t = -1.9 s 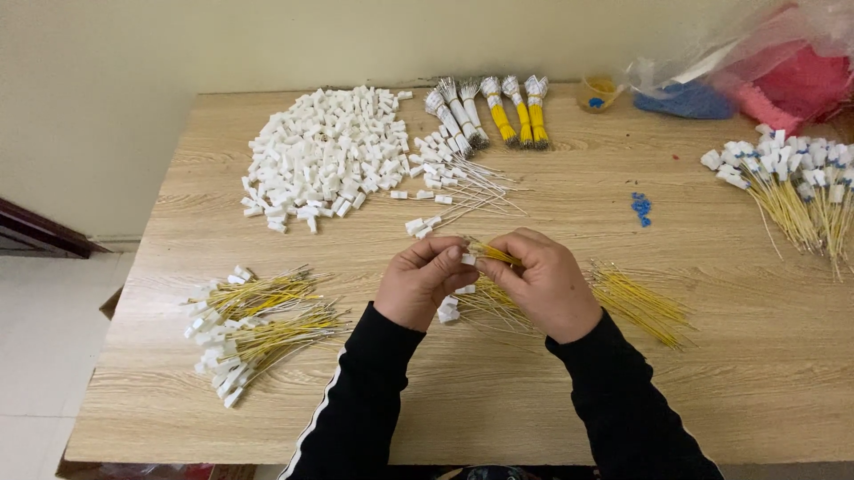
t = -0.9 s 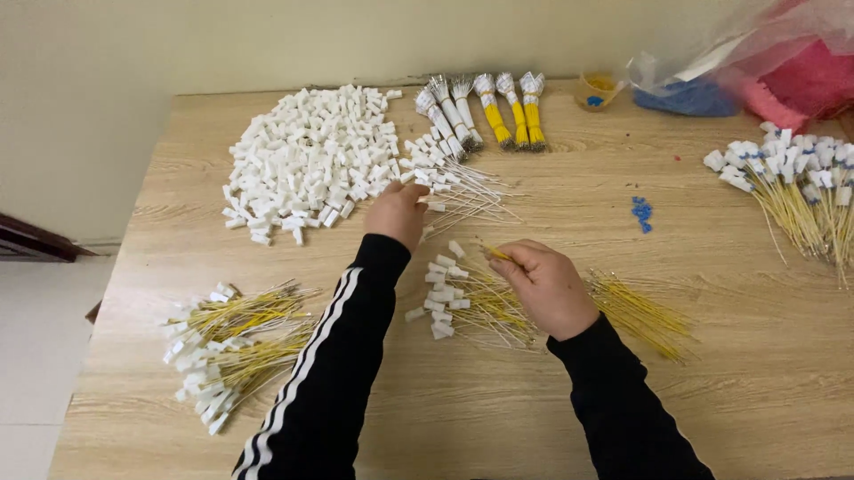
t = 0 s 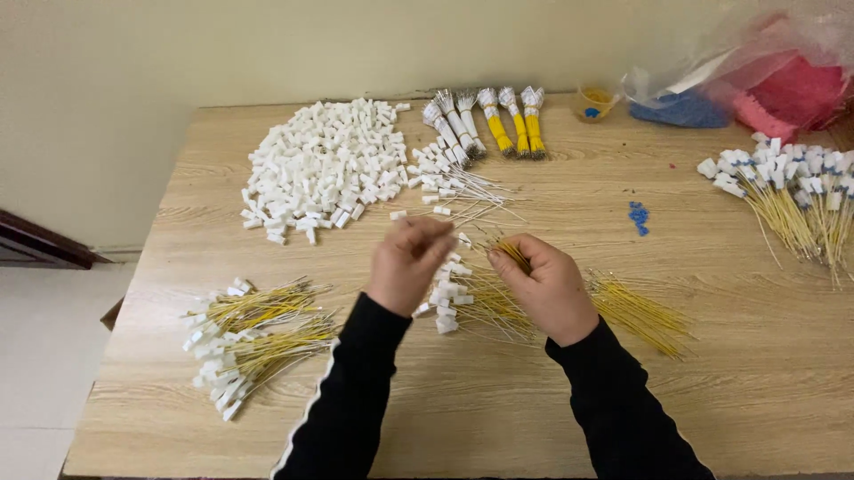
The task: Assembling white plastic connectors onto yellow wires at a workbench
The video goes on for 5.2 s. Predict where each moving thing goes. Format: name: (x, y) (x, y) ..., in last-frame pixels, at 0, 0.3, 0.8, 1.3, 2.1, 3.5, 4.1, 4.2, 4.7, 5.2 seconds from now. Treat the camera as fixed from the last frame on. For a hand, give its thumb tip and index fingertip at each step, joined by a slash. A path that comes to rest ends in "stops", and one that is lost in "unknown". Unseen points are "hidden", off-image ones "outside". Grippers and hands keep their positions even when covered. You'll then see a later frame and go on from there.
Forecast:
bunch of yellow wires: (511, 251) (501, 265) (497, 259) (509, 268) (505, 264) (517, 231) (503, 256) (503, 260) (501, 260) (511, 255)
white connector with wire: (446, 237) (463, 258) (474, 260) (465, 267) (466, 268) (475, 248) hidden hidden hidden hidden
white connector with wire: (442, 211) (442, 211) (442, 211) (442, 211) (442, 211) (446, 207) (471, 254) stops
left hand: (453, 242)/(452, 227) (464, 261)/(467, 252) (475, 265)/(476, 253) (457, 268)/(456, 248) (454, 266)/(458, 255) (443, 215)/(445, 203) (471, 261)/(473, 250) (473, 261)/(474, 252) (476, 264)/(476, 258) (473, 261)/(470, 244)
right hand: (495, 254)/(491, 254) (487, 274)/(485, 270) (489, 263)/(484, 264) (489, 273)/(490, 267) (491, 270)/(492, 267) (513, 236)/(504, 249) (493, 263)/(490, 259) (491, 269)/(489, 268) (491, 267)/(492, 273) (490, 262)/(490, 261)

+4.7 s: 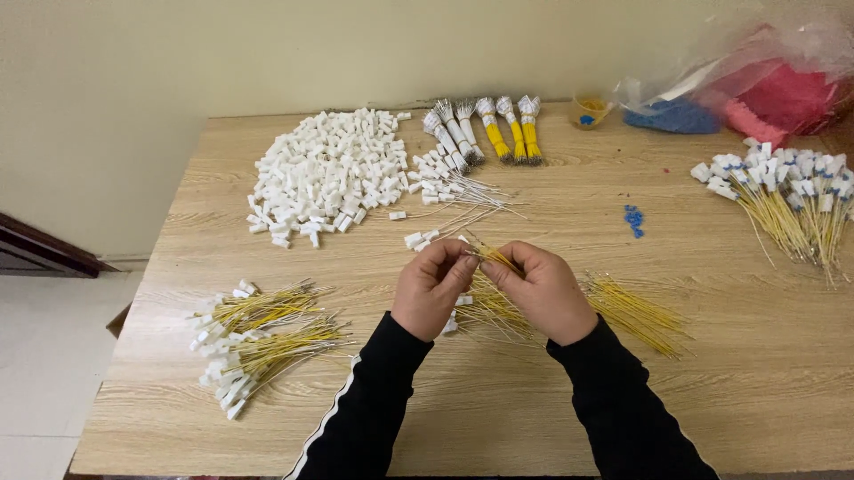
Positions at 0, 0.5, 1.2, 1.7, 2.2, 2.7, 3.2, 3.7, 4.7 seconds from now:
bunch of yellow wires: (496, 256) (506, 251) (505, 252) (503, 251) (495, 251) (483, 252) (499, 233) (499, 244) (505, 252)
white connector with wire: (396, 215) (396, 215) (396, 215) (396, 215) (396, 215) (396, 215) (397, 209) (450, 238) (464, 256)
left hand: (473, 260)/(472, 255) (470, 257)/(467, 242) (452, 255)/(461, 247) (457, 257)/(467, 249) (458, 260)/(466, 252) (447, 236)/(450, 225) (405, 216)/(400, 210) (456, 242)/(457, 231) (457, 255)/(461, 247)
right hand: (487, 263)/(489, 270) (486, 258)/(486, 257) (494, 259)/(496, 255) (489, 257)/(489, 257) (491, 259)/(491, 262) (484, 262)/(485, 268) (495, 242)/(490, 228) (489, 248)/(484, 249) (489, 257)/(490, 257)

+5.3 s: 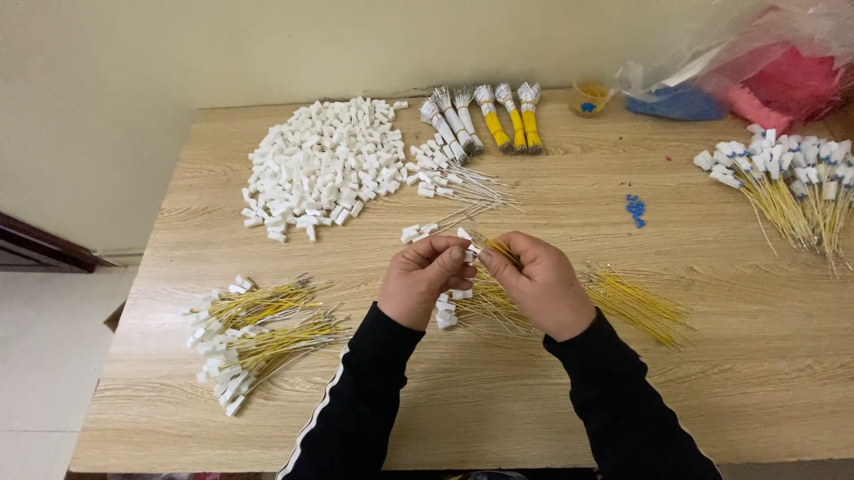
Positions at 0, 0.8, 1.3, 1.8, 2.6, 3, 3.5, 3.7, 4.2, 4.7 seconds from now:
bunch of yellow wires: (502, 249) (484, 241) (503, 221) (495, 236) (482, 248) (483, 250) (507, 246) (505, 249) (502, 252) (500, 255)
white connector with wire: (410, 235) (410, 235) (410, 235) (411, 239) (470, 255) (471, 257) (473, 253) (466, 256) (463, 256) (469, 259)
left hand: (461, 251)/(467, 245) (456, 242)/(455, 228) (421, 237)/(414, 218) (412, 247)/(410, 234) (468, 258)/(467, 250) (467, 255)/(468, 257) (466, 252)/(466, 245) (456, 246)/(465, 243) (450, 251)/(457, 242) (460, 260)/(462, 250)
right hand: (488, 251)/(487, 260) (484, 252)/(486, 262) (507, 225)/(501, 228) (504, 241)/(498, 244) (489, 256)/(488, 256) (489, 256)/(487, 258) (490, 252)/(491, 249) (491, 251)/(491, 252) (489, 255)/(491, 265) (486, 260)/(491, 264)

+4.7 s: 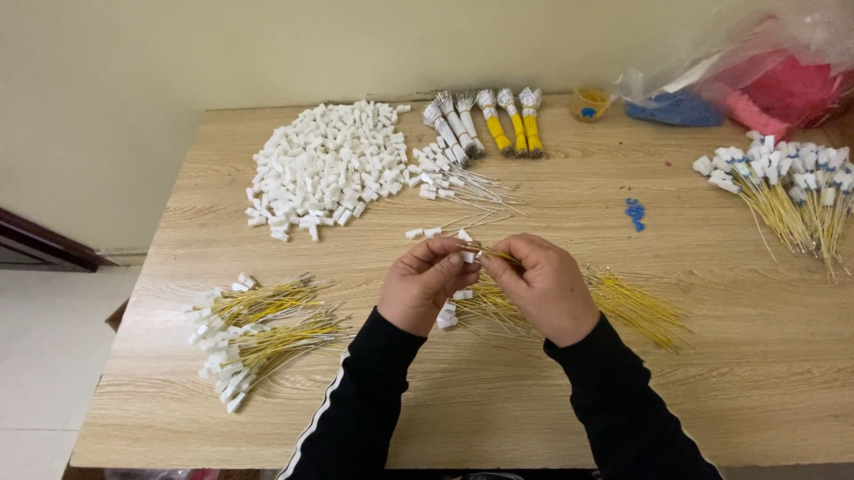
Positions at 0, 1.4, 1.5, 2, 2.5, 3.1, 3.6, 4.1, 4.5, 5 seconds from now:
bunch of yellow wires: (499, 253) (483, 254) (483, 254) (482, 251) (499, 231) (494, 243) (494, 246) (511, 250) (505, 256) (503, 257)
white connector with wire: (432, 232) (432, 232) (432, 232) (432, 232) (435, 235) (468, 243) (470, 247) (467, 252) (465, 257) (470, 259)
left hand: (459, 259)/(461, 249) (457, 270)/(460, 260) (458, 270)/(461, 261) (423, 235)/(419, 217) (438, 242)/(434, 228) (460, 243)/(466, 234) (461, 242)/(467, 245) (455, 241)/(462, 245) (453, 242)/(462, 243) (460, 248)/(466, 250)
right hand: (485, 258)/(490, 262) (476, 259)/(484, 271) (475, 262)/(482, 270) (487, 262)/(488, 264) (499, 233)/(493, 231) (490, 248)/(489, 259) (491, 252)/(489, 259) (493, 251)/(493, 249) (486, 259)/(486, 260) (482, 259)/(490, 262)

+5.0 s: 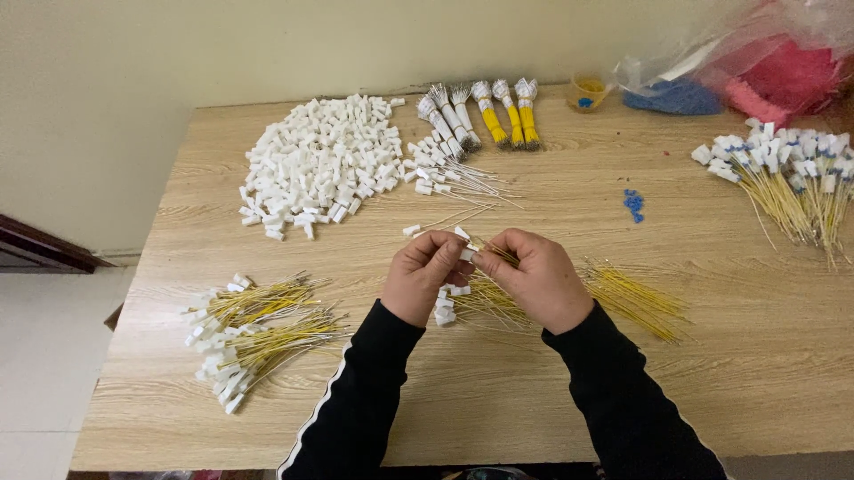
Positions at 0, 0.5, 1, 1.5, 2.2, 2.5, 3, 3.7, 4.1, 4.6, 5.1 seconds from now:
bunch of yellow wires: (500, 252) (495, 250) (494, 251) (490, 250) (483, 244) (498, 245) (507, 240) (512, 239) (513, 248) (510, 250) (500, 244)
white connector with wire: (421, 235) (421, 235) (421, 235) (421, 235) (421, 235) (421, 235) (421, 237) (432, 227) (461, 246) (472, 251) (470, 251)
left hand: (457, 244)/(463, 245) (453, 240)/(461, 241) (456, 241)/(458, 240) (460, 244)/(464, 245) (463, 238)/(465, 236) (465, 244)/(469, 244) (417, 243)/(412, 230) (422, 224)/(430, 216) (446, 232)/(464, 236) (459, 236)/(474, 240) (461, 238)/(472, 240)
right hand: (480, 254)/(487, 257) (486, 260)/(487, 258) (485, 255)/(485, 257) (482, 258)/(483, 257) (487, 252)/(479, 253) (480, 245)/(475, 242) (487, 243)/(485, 239) (486, 241)/(487, 237) (494, 250)/(492, 248) (486, 253)/(487, 255) (491, 250)/(489, 255)

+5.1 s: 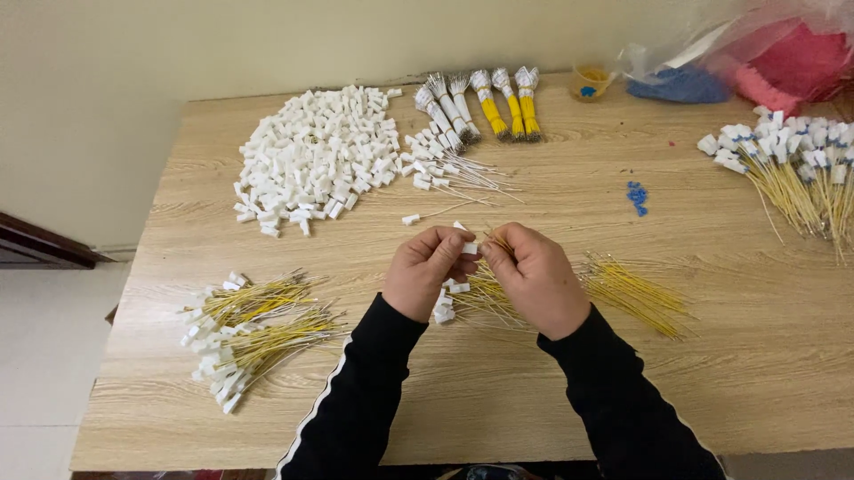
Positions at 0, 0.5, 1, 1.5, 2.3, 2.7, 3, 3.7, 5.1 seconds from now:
bunch of yellow wires: (499, 241) (483, 244) (493, 236) (497, 234) (511, 243) (507, 243) (504, 243) (488, 247) (480, 199)
white connector with wire: (411, 219) (410, 218) (437, 222) (469, 240) (468, 239) (469, 239) (472, 242) (459, 229) hidden
left hand: (458, 235)/(470, 236) (412, 224)/(402, 204) (448, 223)/(447, 211) (465, 233)/(469, 234) (459, 229)/(466, 228) (457, 227)/(465, 227) (463, 230)/(468, 232) (447, 215)/(448, 215) (417, 197)/(430, 193)
right hand: (489, 247)/(488, 252) (484, 245)/(481, 249) (485, 233)/(483, 235) (488, 231)/(485, 230) (483, 244)/(488, 241) (491, 241)/(488, 242) (491, 244)/(490, 241) (489, 246)/(491, 252) (475, 197)/(468, 202)

